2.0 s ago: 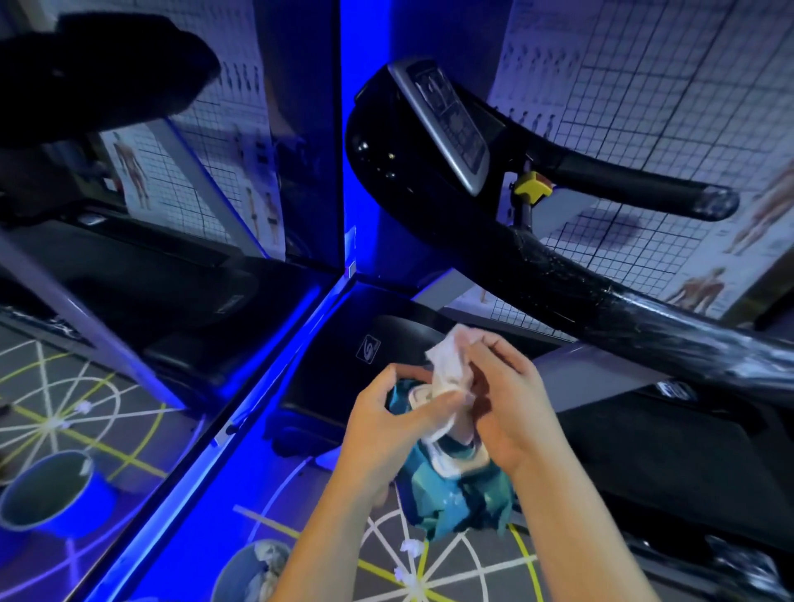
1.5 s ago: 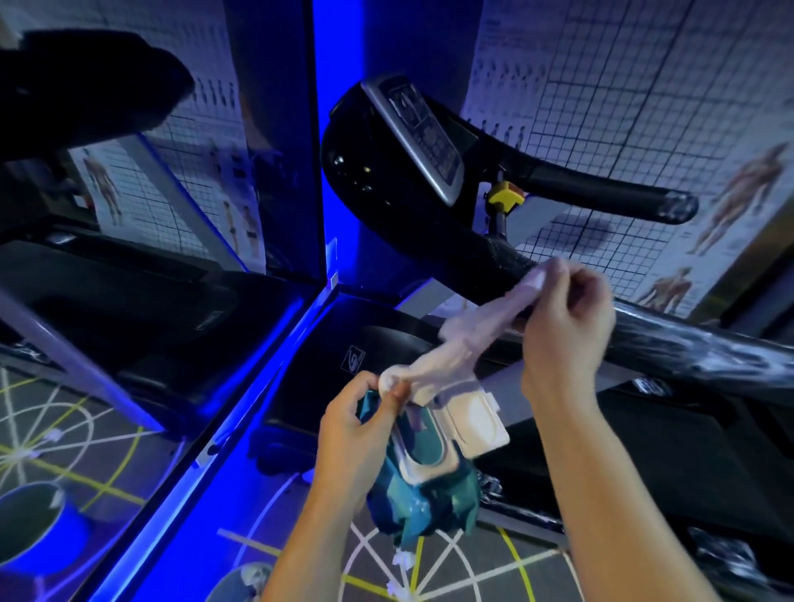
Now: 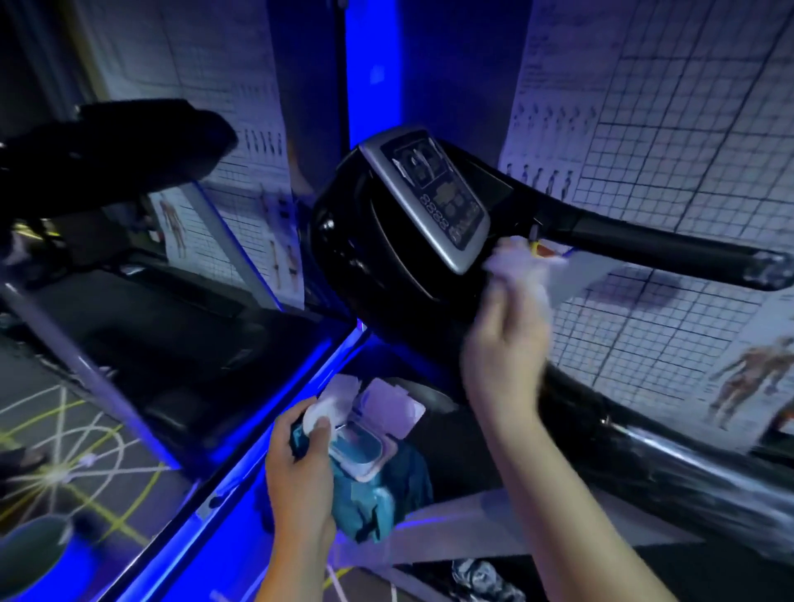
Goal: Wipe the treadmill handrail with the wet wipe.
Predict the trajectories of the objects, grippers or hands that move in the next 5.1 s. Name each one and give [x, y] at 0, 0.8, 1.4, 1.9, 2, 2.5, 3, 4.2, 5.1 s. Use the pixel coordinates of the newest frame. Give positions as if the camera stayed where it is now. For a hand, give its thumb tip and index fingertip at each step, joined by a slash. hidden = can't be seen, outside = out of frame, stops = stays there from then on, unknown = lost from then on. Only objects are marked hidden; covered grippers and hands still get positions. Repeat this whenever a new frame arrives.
teal wet wipe pack: [363, 465] [342, 414] [359, 430] [360, 443] [362, 433] [383, 422] [352, 432] [345, 444] [381, 333]
white wet wipe: [521, 264] [449, 323] [519, 369] [510, 361] [504, 355] [561, 436] [466, 374] [474, 351] [562, 382]
left hand: [323, 416]/[317, 401] [303, 378]/[293, 361] [317, 390]/[305, 370] [317, 399]/[302, 375] [316, 387]/[297, 364] [336, 381]/[318, 356] [307, 391]/[288, 364] [312, 390]/[298, 360] [348, 285]/[330, 257]
right hand: [491, 285]/[481, 268] [373, 298]/[427, 271] [449, 356]/[482, 314] [434, 338]/[473, 301] [431, 331]/[464, 294] [548, 421]/[596, 388] [409, 380]/[425, 337] [407, 352]/[426, 310] [491, 376]/[520, 334]

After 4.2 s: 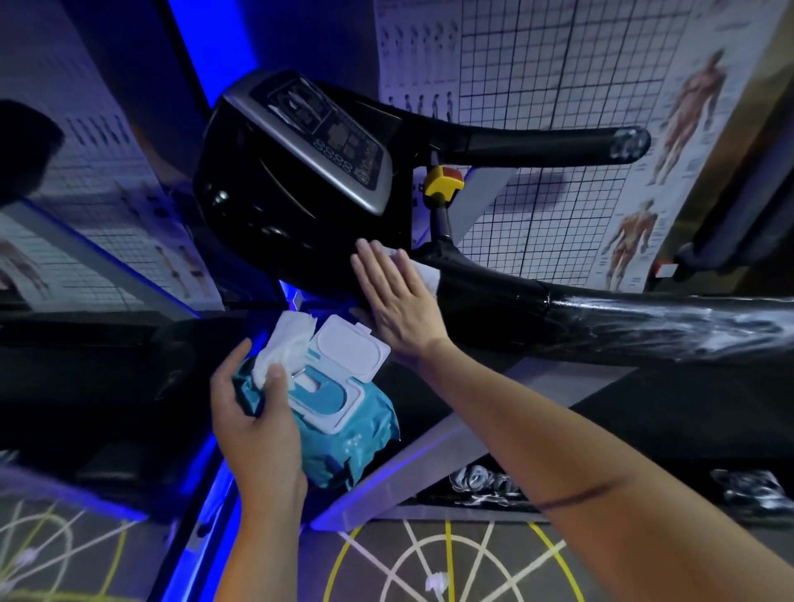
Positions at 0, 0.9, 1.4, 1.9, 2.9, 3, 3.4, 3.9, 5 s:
teal wet wipe pack: [325, 407] [324, 285] [338, 319] [341, 348] [366, 189] [368, 188] [363, 190] stops
white wet wipe: [419, 277] [505, 278] [489, 338] [542, 294] [422, 294] [427, 287] [407, 270] [389, 261] [422, 255]
left hand: [270, 368]/[243, 342] [270, 244]/[238, 220] [287, 288]/[258, 262] [287, 313]/[252, 287] [330, 146]/[321, 119] [339, 145]/[334, 115] [329, 157]/[327, 127] stops
right hand: [355, 301]/[360, 252] [442, 296]/[457, 246] [437, 357]/[434, 320] [466, 299]/[493, 252] [446, 290]/[441, 256] [442, 278]/[444, 252] [399, 273]/[419, 256] [390, 250]/[399, 264] [425, 256]/[431, 247]

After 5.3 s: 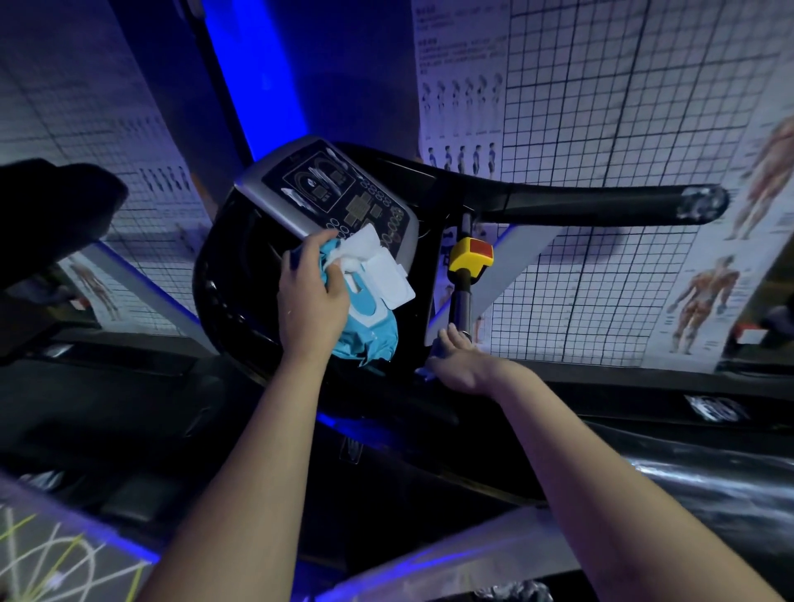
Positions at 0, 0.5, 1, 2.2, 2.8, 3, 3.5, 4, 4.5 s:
teal wet wipe pack: [363, 304] [368, 304] [384, 314] [384, 314] [406, 320] [398, 314] [401, 316] [398, 319] [410, 379]
white wet wipe: [432, 362] [448, 364] [428, 357] [482, 388] [517, 400] [500, 372] [529, 400] [528, 452] [517, 450]
left hand: [331, 263]/[334, 234] [333, 268]/[336, 235] [344, 284]/[348, 249] [347, 282]/[350, 247] [366, 308]/[359, 263] [361, 310]/[349, 262] [360, 315]/[350, 263] [354, 316]/[344, 264] [355, 357]/[338, 299]
right hand: [416, 361]/[437, 331] [458, 361]/[454, 349] [422, 363]/[429, 340] [480, 402]/[489, 389] [438, 403]/[483, 396] [427, 356]/[479, 354] [468, 386]/[504, 389] [515, 476]/[509, 412] [516, 448]/[515, 397]

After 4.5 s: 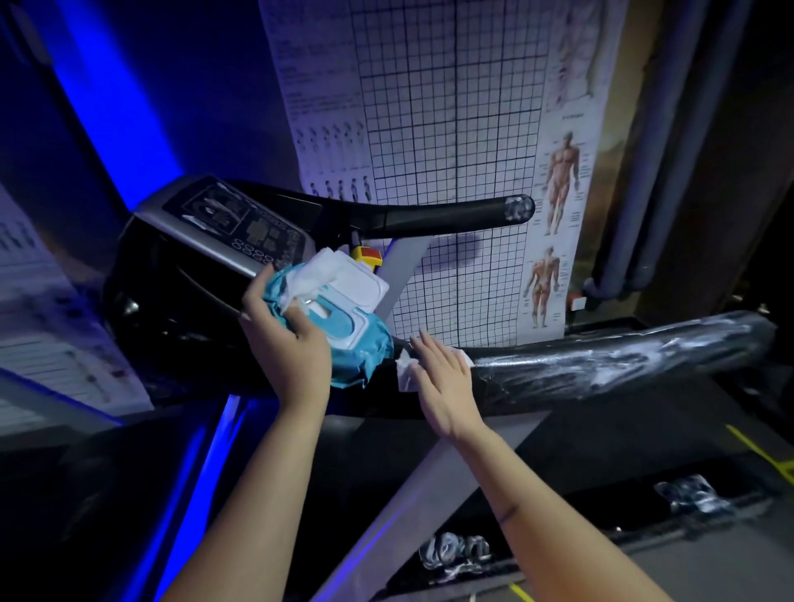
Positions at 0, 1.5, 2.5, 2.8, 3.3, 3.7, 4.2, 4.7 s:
teal wet wipe pack: [333, 323] [390, 302] [394, 304] stops
white wet wipe: [418, 367] [466, 357] [477, 359] [491, 366] [514, 363] [494, 358] [544, 356] [518, 359]
left hand: [288, 314]/[267, 271] [357, 299]/[341, 264] [361, 299]/[346, 263] [362, 298]/[348, 262] [363, 298]/[351, 263] stops
right hand: [416, 362]/[411, 335] [434, 380]/[446, 353] [458, 358]/[465, 344] [473, 368]/[479, 338] [492, 391]/[502, 352] [463, 368]/[464, 341] [534, 368]/[536, 338] [490, 359]/[482, 336]

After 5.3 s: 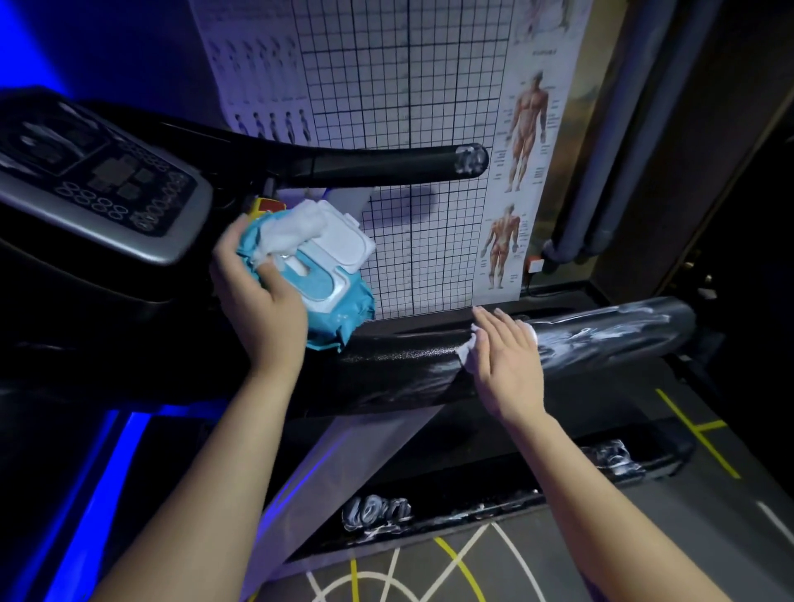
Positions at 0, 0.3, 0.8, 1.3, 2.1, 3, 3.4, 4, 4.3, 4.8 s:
teal wet wipe pack: [311, 281] [360, 282] [449, 265] [509, 265] [495, 277] [291, 340] [283, 336] [310, 330] [317, 331] [333, 330]
white wet wipe: [478, 345] [475, 347] [548, 336] [618, 318] [705, 294] [433, 433] [432, 368] [421, 370] [418, 371] [446, 361]
left hand: [260, 273]/[241, 225] [315, 273]/[295, 233] [407, 252]/[388, 216] [472, 247]/[458, 212] [455, 258]/[438, 220] [234, 314]/[215, 266] [222, 307]/[202, 258] [251, 303]/[235, 253] [261, 306]/[245, 257] [279, 304]/[263, 256]
right hand: [484, 331]/[479, 313] [485, 331]/[479, 312] [560, 322]/[549, 303] [635, 302]/[618, 290] [765, 285]/[721, 276] [428, 432]/[441, 390] [432, 387]/[424, 366] [427, 381]/[429, 365] [434, 383]/[423, 365] [464, 372]/[458, 352]

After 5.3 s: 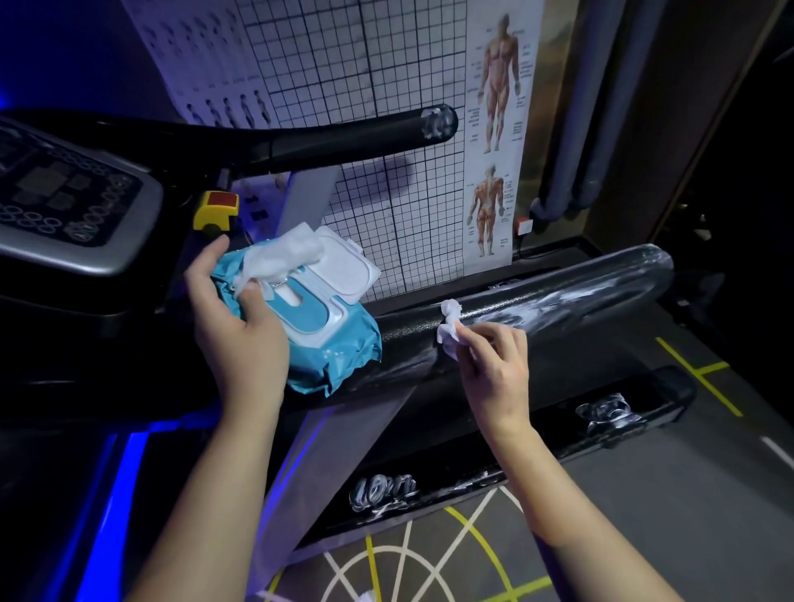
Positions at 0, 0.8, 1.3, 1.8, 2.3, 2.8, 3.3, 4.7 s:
teal wet wipe pack: [306, 314] [413, 270] [477, 256] [432, 271] [245, 295] [249, 295] stops
white wet wipe: [450, 328] [562, 292] [638, 272] [600, 302] [338, 395] [346, 390] [315, 398] [457, 353]
left hand: [244, 291]/[221, 241] [365, 246]/[349, 199] [434, 231]/[423, 187] [386, 248]/[370, 202] [183, 276]/[160, 229] [189, 280]/[171, 231] stops
right hand: [467, 336]/[461, 324] [579, 308]/[577, 291] [650, 293]/[650, 276] [601, 311]/[606, 304] [354, 414]/[343, 392] [358, 398]/[348, 387] [325, 410]/[319, 400] [458, 366]/[455, 355]

